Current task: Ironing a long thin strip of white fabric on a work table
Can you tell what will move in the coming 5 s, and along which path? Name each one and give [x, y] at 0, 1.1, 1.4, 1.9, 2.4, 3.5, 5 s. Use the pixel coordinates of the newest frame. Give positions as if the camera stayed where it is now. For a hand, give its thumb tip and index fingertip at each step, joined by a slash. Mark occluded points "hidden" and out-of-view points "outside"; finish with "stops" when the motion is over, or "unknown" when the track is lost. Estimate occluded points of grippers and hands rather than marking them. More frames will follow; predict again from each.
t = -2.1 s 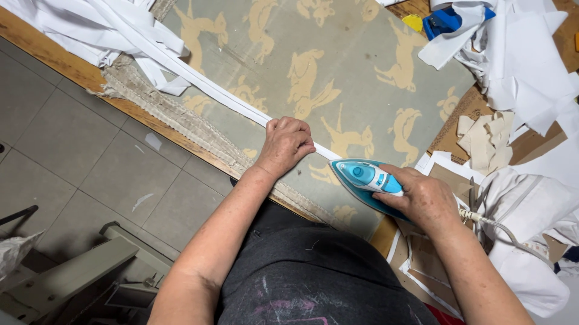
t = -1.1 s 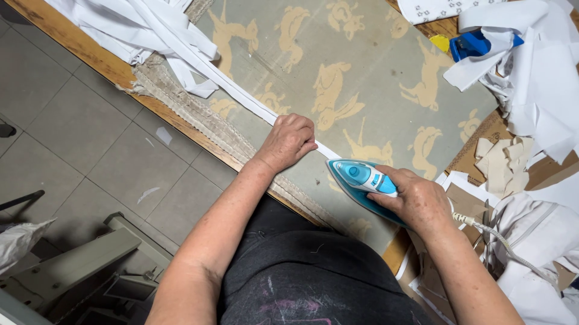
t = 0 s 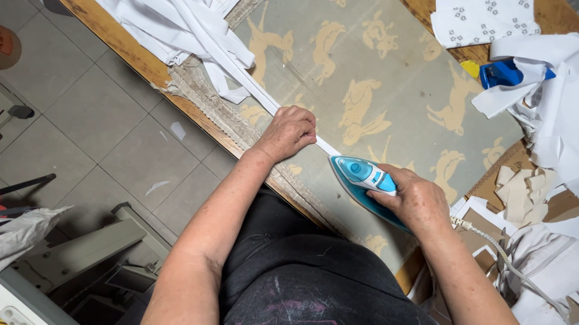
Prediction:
teal and white steam iron: [371, 184] [340, 158] [332, 150] [313, 135] [299, 123] [455, 102] [450, 112]
long thin white fabric strip: [322, 144] [291, 120] [285, 115] [275, 106] [267, 100] [333, 154] [389, 217]
left hand: [320, 141]/[309, 137] [287, 117]/[280, 114] [280, 114]/[274, 110] [273, 104]/[263, 100] [264, 96]/[256, 96] [266, 96]/[260, 96] [397, 216]/[395, 214]
right hand: [374, 195]/[380, 167] [345, 170]/[350, 140] [337, 161]/[342, 132] [318, 145]/[324, 117] [302, 133]/[310, 107] [436, 136]/[468, 125] outside

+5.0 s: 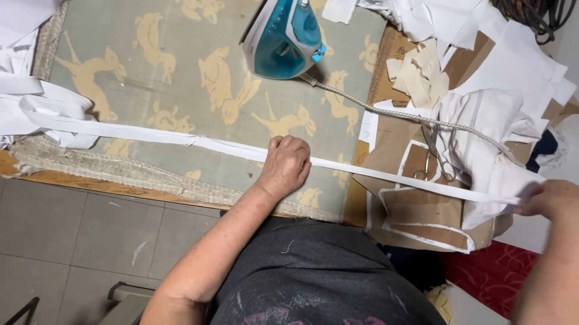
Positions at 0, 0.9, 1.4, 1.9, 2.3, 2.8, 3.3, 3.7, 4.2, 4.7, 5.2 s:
teal and white steam iron: [282, 38] [282, 38] [282, 38] [282, 38] [282, 38] [327, 99] [345, 172] [338, 169] [322, 165] [308, 163] [306, 164]
long thin white fabric strip: [318, 162] [292, 158] [298, 157] [301, 159] [300, 161] [299, 161] [293, 160] [276, 156] [259, 153] [232, 149] [245, 151]
left hand: [308, 161]/[306, 160] [279, 159]/[274, 155] [296, 171]/[283, 157] [294, 158]/[285, 158] [291, 159]/[283, 161] [288, 157]/[282, 163] [290, 163]/[283, 160] [270, 155]/[262, 154] [253, 155]/[246, 155] [215, 155]/[216, 151] [241, 155]/[234, 152]
right hand: [510, 212]/[531, 207] [316, 165]/[321, 164] [314, 163]/[323, 164] [314, 164]/[323, 165] [309, 96]/[337, 63] [329, 118]/[366, 107] [342, 188]/[354, 162] [339, 184]/[349, 157] [320, 180]/[333, 154] [305, 180]/[318, 153] [304, 182]/[315, 153]

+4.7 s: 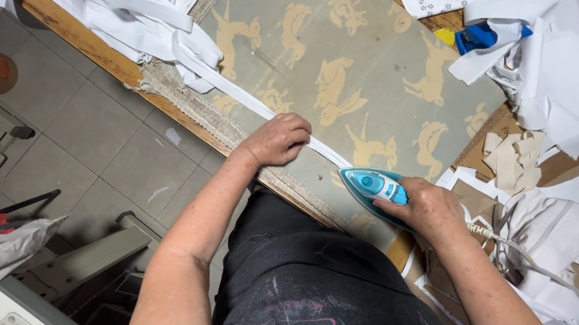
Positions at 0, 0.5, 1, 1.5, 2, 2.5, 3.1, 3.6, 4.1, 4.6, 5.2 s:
teal and white steam iron: [382, 191] [381, 191] [381, 191] [378, 185] [367, 175] [363, 171] [361, 169] [356, 166] [344, 153] [335, 145] [330, 140]
long thin white fabric strip: [319, 147] [330, 155] [333, 154] [333, 153] [309, 137] [299, 127] [304, 130] [302, 128] [299, 125] [288, 116] [286, 116]
left hand: [303, 146]/[305, 142] [326, 156]/[319, 150] [326, 146]/[320, 145] [325, 147]/[320, 144] [296, 142]/[299, 133] [285, 126]/[290, 115] [291, 120]/[285, 123] [294, 120]/[290, 118] [293, 120]/[290, 118] [281, 118]/[280, 116] [284, 111]/[273, 111]
right hand: [379, 206]/[399, 187] [378, 207]/[398, 186] [380, 206]/[398, 185] [373, 199]/[392, 179] [363, 186]/[383, 166] [358, 185]/[379, 164] [356, 184]/[376, 161] [352, 180]/[371, 156] [337, 163]/[359, 142] [325, 152]/[349, 133] [320, 147]/[343, 127]

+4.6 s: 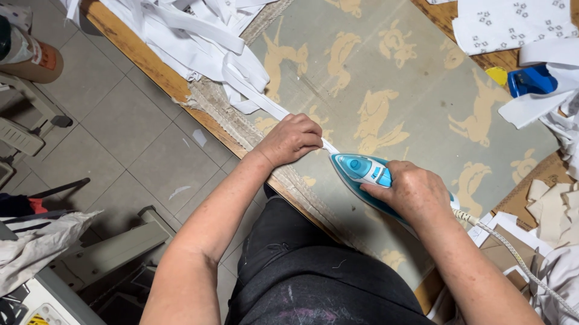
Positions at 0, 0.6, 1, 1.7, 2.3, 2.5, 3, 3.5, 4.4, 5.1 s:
teal and white steam iron: [373, 180] [367, 174] [361, 167] [352, 155] [337, 146] [334, 143] [323, 134] [310, 124] [321, 104] [455, 129]
long thin white fabric strip: [327, 146] [326, 145] [322, 140] [307, 131] [296, 122] [293, 120] [284, 114] [276, 109] [298, 128] [344, 162]
left hand: [321, 148]/[319, 146] [324, 140]/[312, 139] [322, 140]/[312, 136] [305, 129]/[297, 127] [289, 118]/[287, 116] [289, 113]/[284, 113] [280, 112]/[273, 110] [272, 110]/[267, 107] stops
right hand: [365, 189]/[390, 171] [361, 184]/[385, 165] [358, 178]/[382, 160] [348, 170]/[371, 150] [336, 161]/[358, 141] [332, 158]/[355, 138] [323, 150]/[346, 133] [312, 140]/[334, 124] [307, 101]/[343, 102] [459, 166]/[470, 162]

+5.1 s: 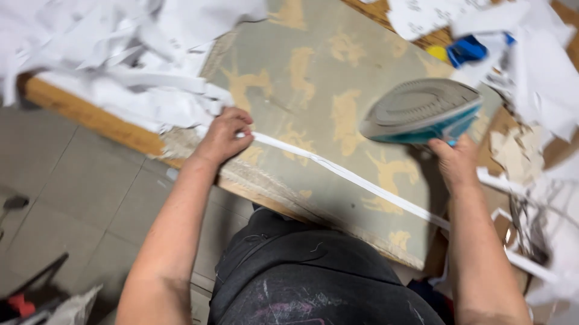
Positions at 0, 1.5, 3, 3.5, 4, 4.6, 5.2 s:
teal and white steam iron: [422, 112] [420, 109] [420, 109] [420, 109] [420, 109] [420, 109] [442, 132]
long thin white fabric strip: [335, 168] [432, 208] [282, 167] [238, 138] [300, 142] [405, 192] [406, 197]
left hand: [252, 135]/[248, 135] [426, 205]/[420, 204] unknown
right hand: [432, 141]/[441, 136] [435, 220]/[439, 217] [424, 206]/[427, 211] [423, 205]/[424, 212] [424, 206]/[424, 209] [431, 202]/[437, 193] [455, 154]/[463, 140]

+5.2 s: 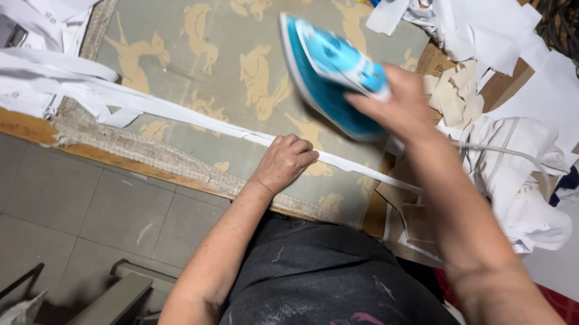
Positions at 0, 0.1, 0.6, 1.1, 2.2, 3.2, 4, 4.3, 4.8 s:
teal and white steam iron: [337, 77] [375, 130] [412, 193] [409, 195] [395, 183] [370, 173] [339, 162] [328, 157] [320, 155]
long thin white fabric strip: [324, 158] [324, 158] [332, 158] [348, 166] [336, 160] [305, 149] [277, 141] [264, 139] [258, 137]
left hand: [317, 158]/[316, 156] [318, 157]/[315, 156] [332, 160]/[318, 157] [345, 164]/[340, 162] [331, 161]/[327, 157] [300, 150]/[294, 146] [268, 148]/[268, 136] [251, 144]/[250, 138] [252, 135]/[246, 135]
right hand: [350, 99]/[359, 83] [379, 142]/[399, 121] [396, 216]/[430, 211] [396, 210]/[434, 208] [390, 195]/[416, 191] [366, 186]/[397, 177] [333, 172]/[367, 169] [323, 169]/[357, 165] [313, 169]/[349, 163]

